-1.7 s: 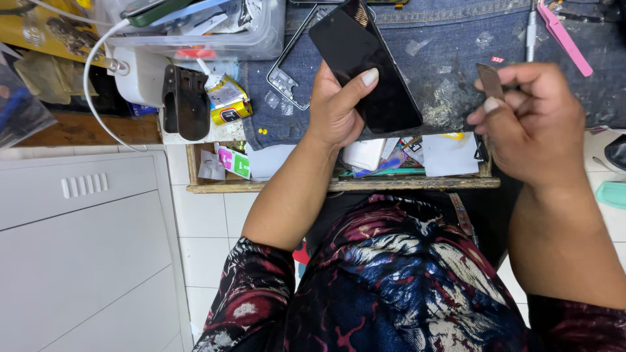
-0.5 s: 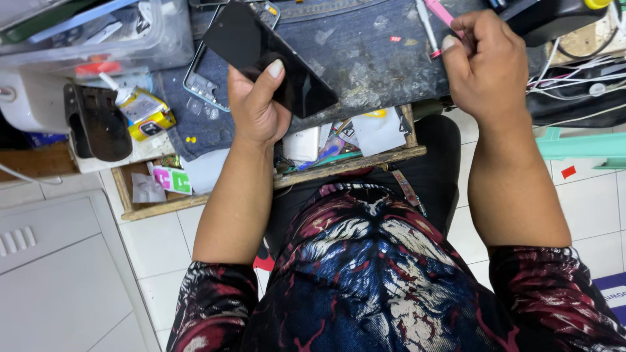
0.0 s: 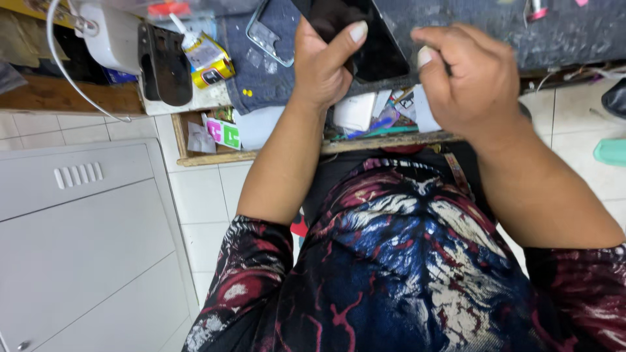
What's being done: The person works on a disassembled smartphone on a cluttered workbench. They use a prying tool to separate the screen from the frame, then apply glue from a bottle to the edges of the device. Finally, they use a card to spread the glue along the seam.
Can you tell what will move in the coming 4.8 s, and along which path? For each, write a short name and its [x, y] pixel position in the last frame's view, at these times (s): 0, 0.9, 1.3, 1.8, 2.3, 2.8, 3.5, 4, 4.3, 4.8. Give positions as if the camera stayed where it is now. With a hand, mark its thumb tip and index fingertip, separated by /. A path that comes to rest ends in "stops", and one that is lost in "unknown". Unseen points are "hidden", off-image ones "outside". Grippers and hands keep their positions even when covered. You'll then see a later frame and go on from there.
black smartphone: [352, 24] [348, 13] [349, 12] [349, 6] [351, 3] [356, 1] [362, 5] [377, 3] [387, 7] [411, 67]
flat metal prying blade: [442, 65] [407, 27] [407, 25] [405, 18] [409, 12] [418, 3] [425, 10] outside outside [456, 18]
left hand: [361, 32]/[348, 11] [362, 20]/[348, 1] [364, 19]/[349, 1] [370, 12]/outside [374, 7]/outside [375, 7]/outside [380, 10]/outside [399, 14]/outside [403, 27]/[397, 2] [412, 90]/[415, 55]
right hand: [434, 54]/[427, 41] [401, 22]/[394, 19] [399, 18]/[396, 17] [402, 13]/[397, 9] [404, 7]/[399, 5] [405, 3]/[404, 6] [412, 8]/[411, 10] outside outside [463, 27]/[463, 3]

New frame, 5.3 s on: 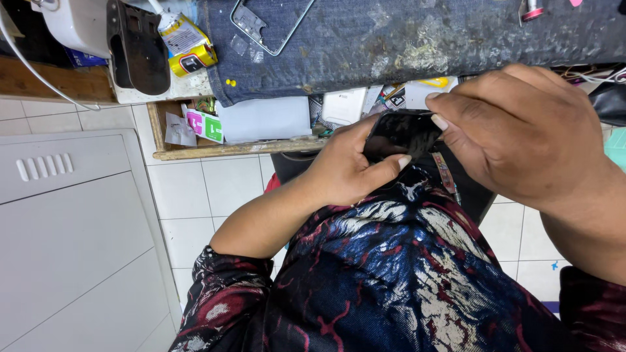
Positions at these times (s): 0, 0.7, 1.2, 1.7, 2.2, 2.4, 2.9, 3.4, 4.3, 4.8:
black smartphone: [401, 139] [411, 143] [416, 137] [420, 133] [422, 135] [422, 135] [422, 132] [423, 136] [423, 128] [427, 131]
left hand: [402, 163]/[405, 131] [413, 163]/[409, 139] [417, 155]/[416, 129] [419, 152]/[417, 127] [421, 157]/[417, 122] [420, 158]/[418, 123] [424, 153]/[424, 121] [425, 150]/[423, 124] [425, 148]/[422, 111] [429, 149]/[427, 113]
right hand: [443, 128]/[436, 102] [448, 136]/[435, 113] [463, 132]/[457, 104] [466, 128]/[462, 99] [465, 117]/[458, 96] [468, 120]/[461, 100] [475, 131]/[462, 104] [475, 132]/[465, 103] [470, 110]/[464, 88] [477, 120]/[471, 99]

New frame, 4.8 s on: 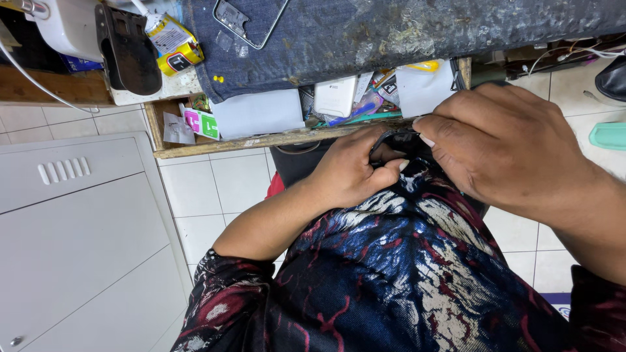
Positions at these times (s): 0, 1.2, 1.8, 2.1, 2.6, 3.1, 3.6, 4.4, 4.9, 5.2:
black smartphone: [399, 149] [320, 67] [325, 67] [327, 71] [328, 76] stops
black glue bottle with yellow nozzle: hidden outside outside outside outside outside [453, 3] [450, 35] [447, 39] [444, 45]
left hand: [401, 167]/[399, 130] [339, 74]/[371, 7] [341, 76]/[371, 35] [344, 78]/[372, 35] [346, 83]/[372, 44] [346, 85]/[370, 51] [344, 84]/[372, 47] [344, 86]/[363, 56] [343, 86]/[363, 61] [343, 85]/[368, 50]
right hand: [437, 145]/[426, 126] [571, 8]/outside [476, 10]/outside [472, 13]/outside [467, 19]/outside [466, 22]/outside [465, 33]/[431, 10] [467, 52]/[433, 37] [466, 55]/[430, 43] [464, 61]/[428, 50]

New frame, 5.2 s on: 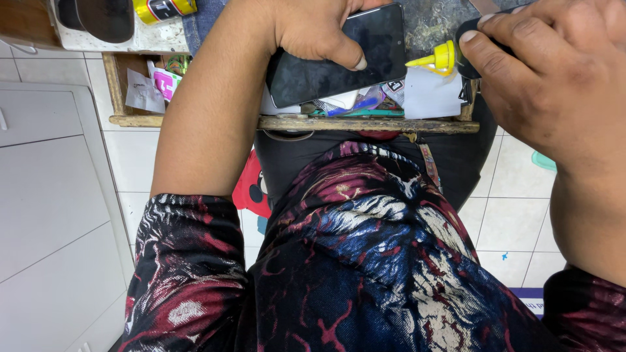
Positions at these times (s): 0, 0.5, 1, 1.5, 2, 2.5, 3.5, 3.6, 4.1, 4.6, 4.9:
black smartphone: [335, 58] [337, 57] [338, 56] [337, 57] [344, 62] [348, 62] [347, 67] [347, 67] [345, 63] stops
black glue bottle with yellow nozzle: [496, 46] [490, 54] [474, 58] [458, 62] hidden hidden hidden hidden hidden [455, 69] [441, 66]
left hand: [357, 72]/[393, 35] [357, 65]/[367, 32] [361, 66]/[361, 34] [358, 66]/[384, 23] [365, 68]/[382, 34] [371, 66]/[381, 32] [365, 70]/[380, 35] [365, 70]/[379, 36] [362, 68]/[376, 33] [363, 56]/[348, 39] [362, 55]/[349, 35]
right hand: [512, 68]/[479, 48] [504, 73]/[472, 57] [474, 80]/[447, 63] [450, 83]/[429, 66] unknown

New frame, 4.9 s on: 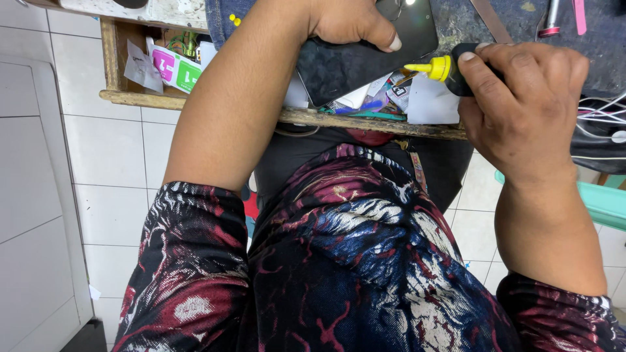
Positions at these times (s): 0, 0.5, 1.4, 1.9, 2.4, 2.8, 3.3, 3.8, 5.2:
black smartphone: [365, 49] [362, 50] [396, 54] [408, 51] [480, 22] [469, 23] outside [389, 9] outside
flat metal prying blade: [490, 20] [490, 20] [490, 20] [490, 20] [508, 6] [532, 2] hidden hidden hidden
black glue bottle with yellow nozzle: [483, 70] [461, 75] outside stops
left hand: [394, 44]/[375, 20] [390, 44]/[375, 18] [420, 55]/[440, 21] [433, 54]/[459, 17] [504, 37]/outside [496, 43]/outside outside [408, 10]/outside outside
right hand: [492, 100]/[473, 71] [460, 99]/[441, 72] outside outside [569, 1]/outside outside outside outside outside

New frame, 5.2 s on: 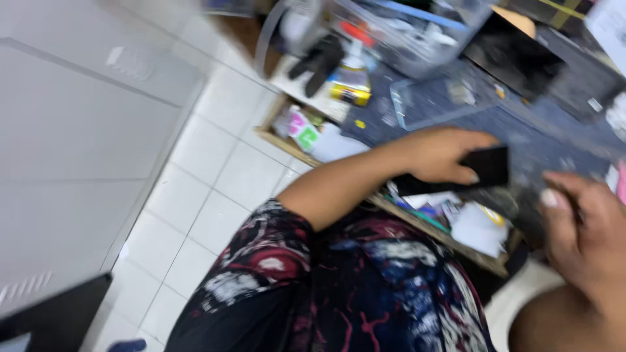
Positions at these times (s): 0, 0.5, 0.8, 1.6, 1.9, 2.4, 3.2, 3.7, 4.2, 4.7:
black smartphone: [452, 170] [455, 217] [448, 226] [442, 227] stops
flat metal prying blade: hidden [514, 223] [511, 229] [500, 232] [492, 222] [489, 218] [487, 228] [480, 225] [479, 236] [476, 229]
left hand: [473, 181]/[501, 149] [452, 227]/[490, 191] [448, 234]/[482, 201] [440, 235]/[476, 200] [440, 234]/[472, 197] [442, 233]/[470, 192] [435, 238]/[470, 196] [436, 237]/[467, 197] [435, 245]/[469, 204] [436, 241]/[468, 202]
right hand: [527, 183]/[528, 167] [509, 218]/[514, 211] [507, 222]/[509, 219] [497, 227]/[501, 218] [494, 222]/[500, 219] [493, 223]/[498, 217] [491, 228]/[497, 225] [487, 232]/[490, 223] [477, 237]/[481, 227] [488, 237]/[491, 228]

